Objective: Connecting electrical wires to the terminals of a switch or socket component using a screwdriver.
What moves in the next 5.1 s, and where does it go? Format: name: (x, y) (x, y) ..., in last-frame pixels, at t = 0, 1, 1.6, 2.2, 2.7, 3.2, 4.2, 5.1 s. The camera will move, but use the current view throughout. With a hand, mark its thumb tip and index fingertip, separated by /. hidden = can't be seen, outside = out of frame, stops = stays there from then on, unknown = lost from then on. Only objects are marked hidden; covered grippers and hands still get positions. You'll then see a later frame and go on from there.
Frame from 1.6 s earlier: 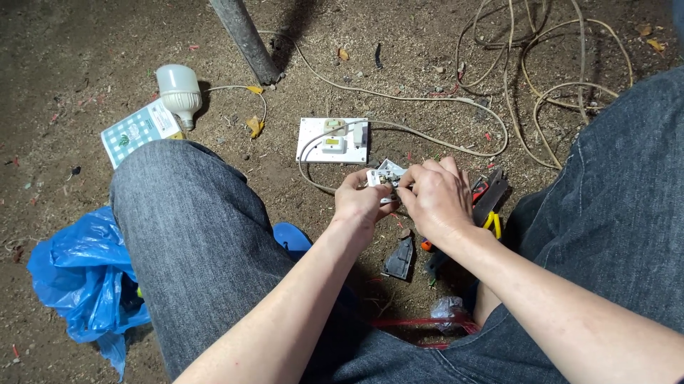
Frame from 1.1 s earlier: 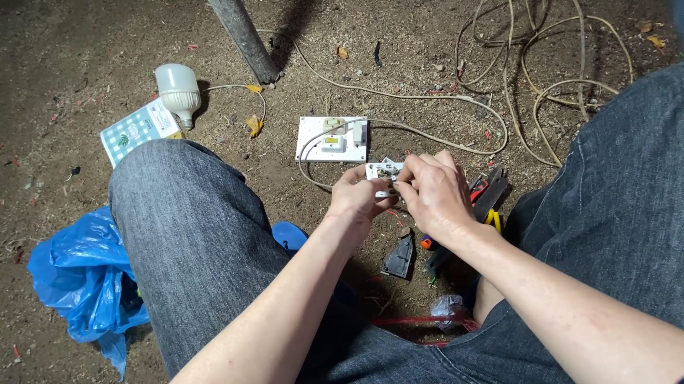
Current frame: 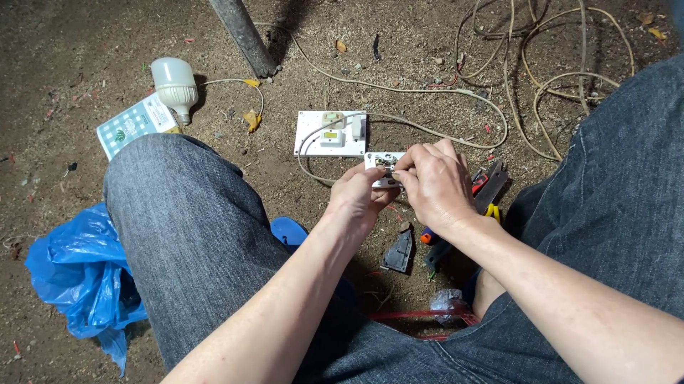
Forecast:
left hand: (380, 167)/(373, 164) (358, 141)/(358, 146) (354, 162)/(346, 156) (370, 173)/(350, 159) (370, 176)/(350, 161) (366, 184)/(337, 178) (369, 183)/(340, 171) (355, 154)/(332, 143)
right hand: (401, 174)/(401, 171) (407, 162)/(404, 154) (399, 169)/(400, 153) (389, 181)/(393, 161) (390, 183)/(394, 164) (388, 188)/(391, 171) (389, 189)/(394, 174) (391, 167)/(393, 146)

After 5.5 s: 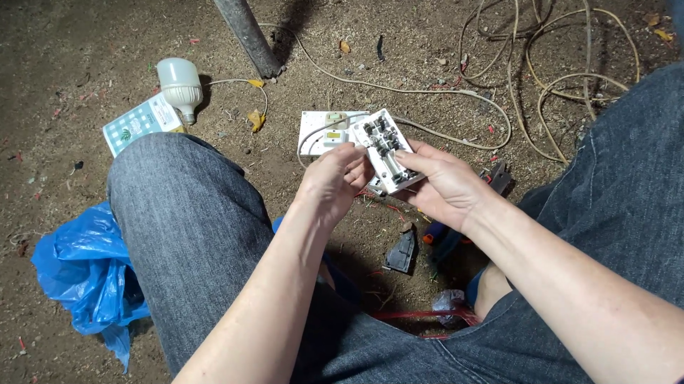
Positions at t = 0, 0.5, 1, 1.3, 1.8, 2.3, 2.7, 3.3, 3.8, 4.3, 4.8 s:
white knife switch base with metal terminals: (388, 151) (391, 152) (391, 154) (388, 154) (386, 165) (386, 175) (378, 179) (368, 192) (368, 197) (369, 191) (365, 184)
yellow and red screwdriver: (425, 202) (425, 202) (425, 202) (425, 202) hidden hidden hidden (429, 192) (424, 196) (438, 188) (457, 95)
left hand: (362, 147)/(348, 143) (363, 149)/(349, 129) (362, 139)/(350, 135) (362, 145)/(350, 137) (369, 152)/(353, 145) (377, 169)/(365, 155) (368, 180)/(354, 165) (353, 192)/(341, 179) (349, 193)/(341, 181) (349, 188)/(342, 177) (345, 184)/(339, 171)
right hand: (395, 154)/(393, 140) (404, 145)/(403, 147) (404, 146)/(403, 148) (397, 152)/(395, 140) (397, 161)/(395, 154) (394, 171)/(397, 170) (382, 177)/(386, 180) (423, 210)/(423, 202) (420, 217)/(418, 205) (437, 197)/(444, 193) (429, 107)/(432, 110)

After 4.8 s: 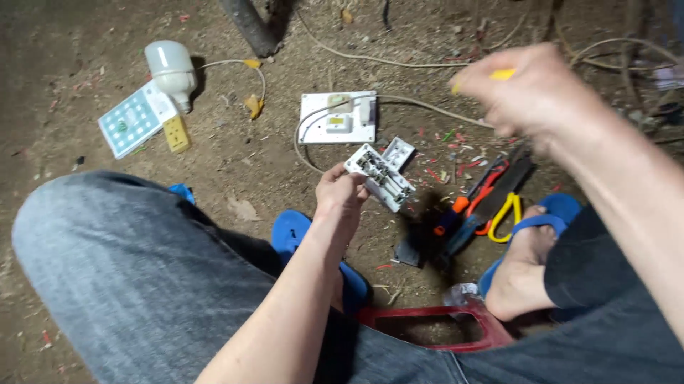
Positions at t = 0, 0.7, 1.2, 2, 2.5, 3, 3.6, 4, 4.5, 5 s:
white knife switch base with metal terminals: (379, 178) (382, 177) (381, 177) (381, 180) (380, 184) (368, 185) (365, 185) (361, 185) (367, 181) (369, 182)
yellow and red screwdriver: (494, 76) (425, 164) (423, 166) (420, 177) (417, 184) (415, 197) (410, 189) (409, 190) (422, 172) (416, 176)
left hand: (358, 179)/(351, 164) (363, 180)/(350, 161) (362, 181)/(350, 161) (369, 182)/(358, 162) (365, 184)/(357, 161) (356, 184)/(350, 160) (351, 184)/(343, 163) (348, 182)/(342, 159) (348, 183)/(336, 160) (350, 183)/(341, 158)
right hand: (457, 91)/(460, 94) (416, 173)/(412, 171) (414, 175)/(409, 175) (416, 184)/(412, 185) (421, 175)/(420, 195) (419, 186)/(427, 194) (401, 196)/(398, 202) (396, 195)/(398, 203) (418, 181)/(417, 185) (415, 185)/(413, 185)

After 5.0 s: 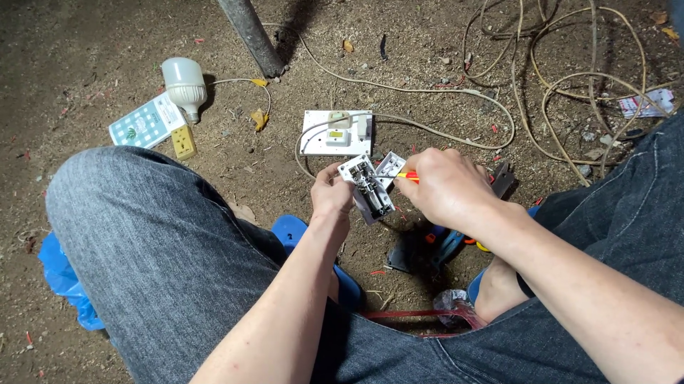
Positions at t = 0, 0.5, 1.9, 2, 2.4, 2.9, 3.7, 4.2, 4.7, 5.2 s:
white knife switch base with metal terminals: (366, 189) (367, 185) (367, 186) (366, 184) (365, 186) (365, 185) (361, 185) (358, 188) (365, 185) (389, 147)
yellow and red screwdriver: (407, 176) (408, 179) (411, 177) (409, 178) (411, 176) (412, 172) (408, 169) (405, 177) (444, 133) hidden
left hand: (349, 188)/(341, 167) (354, 183)/(344, 160) (354, 184)/(349, 161) (353, 182)/(348, 160) (352, 184)/(347, 161) (351, 184)/(347, 162) (346, 183)/(342, 164) (344, 185)/(343, 165) (345, 181)/(341, 166) (365, 134)/(360, 120)
right hand: (406, 184)/(404, 186) (410, 186)/(408, 193) (412, 180)/(411, 202) (411, 177)/(409, 202) (401, 189)/(415, 175) (411, 168)/(414, 185) (413, 176)/(412, 178) (412, 171)/(410, 192) (448, 137)/(445, 137) (410, 151)/(403, 154)

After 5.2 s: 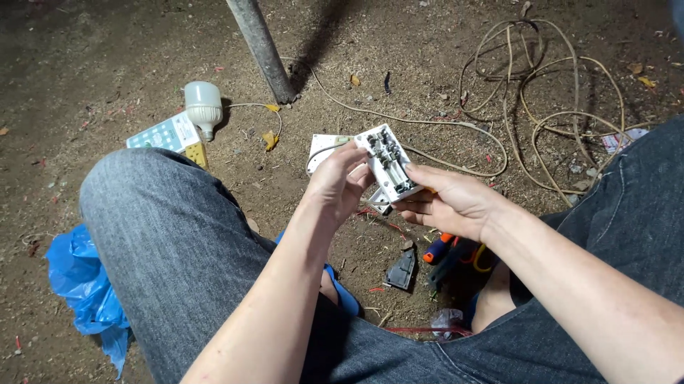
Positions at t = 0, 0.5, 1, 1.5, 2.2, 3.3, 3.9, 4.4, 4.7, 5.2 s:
white knife switch base with metal terminals: (389, 162) (387, 160) (388, 162) (392, 163) (390, 163) (382, 177) (373, 186) (370, 190) (371, 193) (367, 195)
yellow and red screwdriver: hidden hidden hidden (433, 188) hidden (448, 174) (423, 173) (420, 176) (420, 180) (412, 187)
left hand: (368, 150)/(363, 138) (375, 148)/(363, 138) (376, 153)/(366, 142) (371, 162)/(364, 146) (382, 162)/(367, 144) (367, 174)/(363, 158) (362, 189)/(353, 169) (363, 191)/(354, 173) (363, 192)/(355, 174) (359, 197)/(358, 177)
right hand: (408, 165)/(401, 169) (403, 167)/(403, 166) (404, 169)/(402, 167) (408, 170)/(407, 168) (406, 173)/(402, 170) (431, 164)/(419, 160) (413, 174)/(407, 170) (413, 177)/(407, 175) (412, 181)/(407, 180) (415, 195)/(411, 188)

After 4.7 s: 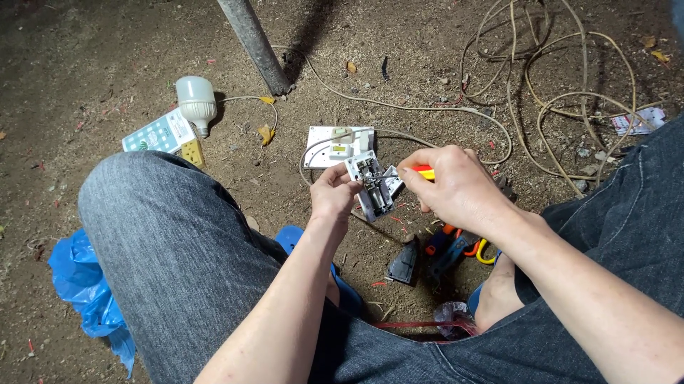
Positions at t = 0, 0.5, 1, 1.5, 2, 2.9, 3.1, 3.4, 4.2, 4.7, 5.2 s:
white knife switch base with metal terminals: (370, 185) (365, 187) (360, 183) (359, 183) (364, 183) (362, 187) (362, 186) (362, 187) (353, 183) (357, 180) (376, 179)
yellow and red screwdriver: (418, 173) (410, 180) (412, 184) (409, 183) (413, 173) (411, 179) (411, 181) (405, 182) (400, 190) (401, 194) (425, 172)
left hand: (361, 185)/(352, 166) (357, 190)/(355, 168) (347, 184)/(349, 160) (347, 185)/(347, 162) (352, 182)/(345, 162) (353, 168)/(344, 163) (352, 163)/(346, 160) (356, 164)/(348, 162) (356, 163)/(345, 157) (350, 162)/(339, 155) (356, 151)/(348, 151)
right hand: (409, 174)/(405, 173) (413, 189)/(409, 181) (407, 185)/(405, 204) (404, 183)/(404, 195) (413, 180)/(413, 184) (408, 184)/(412, 189) (405, 185)/(412, 202) (404, 187)/(405, 182) (400, 184)/(392, 203) (402, 184)/(389, 204) (403, 168)/(408, 181)

